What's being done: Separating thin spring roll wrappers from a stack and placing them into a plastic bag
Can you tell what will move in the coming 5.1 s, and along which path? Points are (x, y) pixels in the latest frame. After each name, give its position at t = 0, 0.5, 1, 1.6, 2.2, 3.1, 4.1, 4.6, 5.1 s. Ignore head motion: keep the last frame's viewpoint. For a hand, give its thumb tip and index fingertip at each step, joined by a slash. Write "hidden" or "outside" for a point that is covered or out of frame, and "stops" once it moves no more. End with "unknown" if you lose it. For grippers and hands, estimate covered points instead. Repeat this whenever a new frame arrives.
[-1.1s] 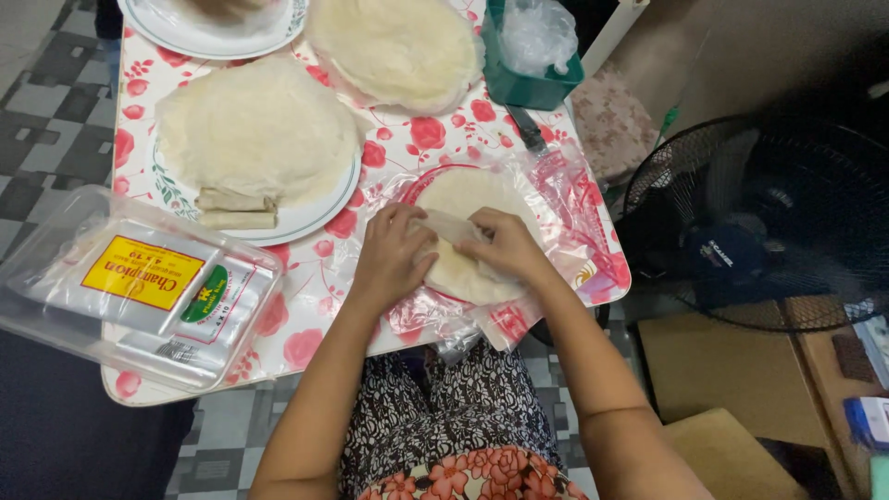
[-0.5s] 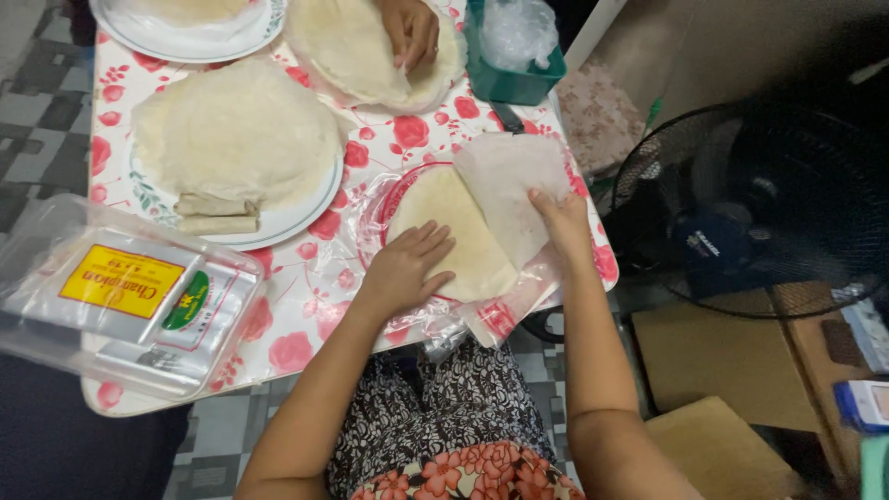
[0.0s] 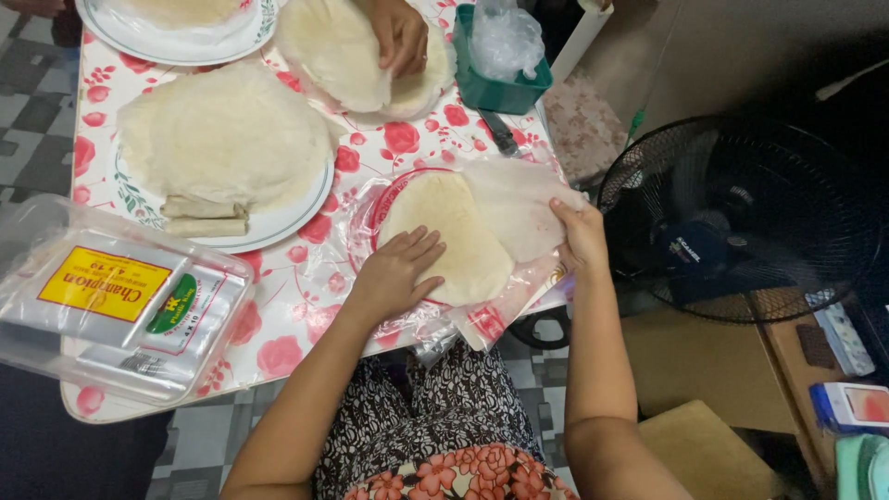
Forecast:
thin translucent spring roll wrapper: (520, 206) (605, 156) (444, 243) (409, 278) (455, 241) (218, 100) (145, 87) (214, 140) (214, 140)
left hand: (444, 281)/(445, 247) (444, 274)/(444, 239) (403, 252)/(382, 203) (373, 244)/(362, 195) (375, 240)/(338, 186) (385, 236)/(381, 218) (386, 242)/(381, 222) (366, 248)/(377, 216) (363, 233)/(377, 214)
right hand: (550, 197)/(553, 194) (601, 149)/(609, 158) (473, 214)/(467, 189) (442, 284)/(425, 266) (493, 236)/(490, 220) (249, 69)/(248, 49) (211, 66)/(210, 36) (395, 190)/(382, 180) (428, 288)/(422, 278)

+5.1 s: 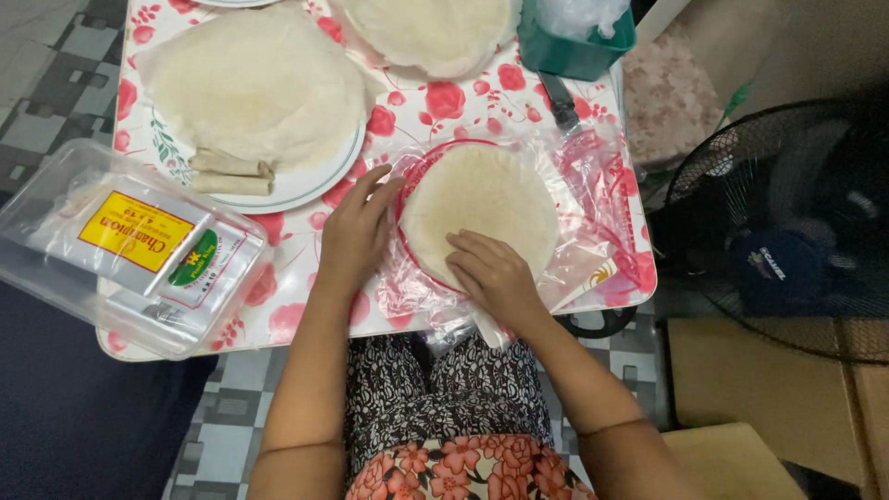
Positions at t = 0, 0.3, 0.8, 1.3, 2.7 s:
left hand: (386, 203)/(402, 184) (390, 203)/(408, 186) (402, 214)/(416, 197) (420, 265)/(442, 230) (393, 207)/(408, 198)
right hand: (449, 270)/(444, 259) (441, 277)/(448, 270) (564, 230)/(557, 225) (558, 261)/(538, 238) (521, 272)/(511, 260)

